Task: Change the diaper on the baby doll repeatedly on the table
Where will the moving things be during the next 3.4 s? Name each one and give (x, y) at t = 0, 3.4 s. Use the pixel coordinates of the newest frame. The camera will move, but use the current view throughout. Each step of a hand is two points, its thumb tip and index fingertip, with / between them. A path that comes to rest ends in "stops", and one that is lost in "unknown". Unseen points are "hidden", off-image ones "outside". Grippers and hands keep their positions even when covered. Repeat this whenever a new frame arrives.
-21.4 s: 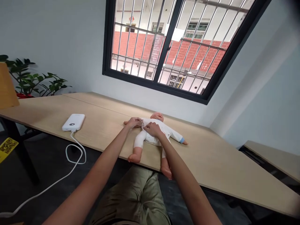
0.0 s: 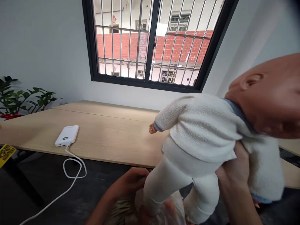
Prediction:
baby doll in white outfit: (204, 137) (156, 130)
white printed diaper: (162, 207) (147, 189)
right hand: (224, 131)/(222, 125) (165, 130)/(168, 132)

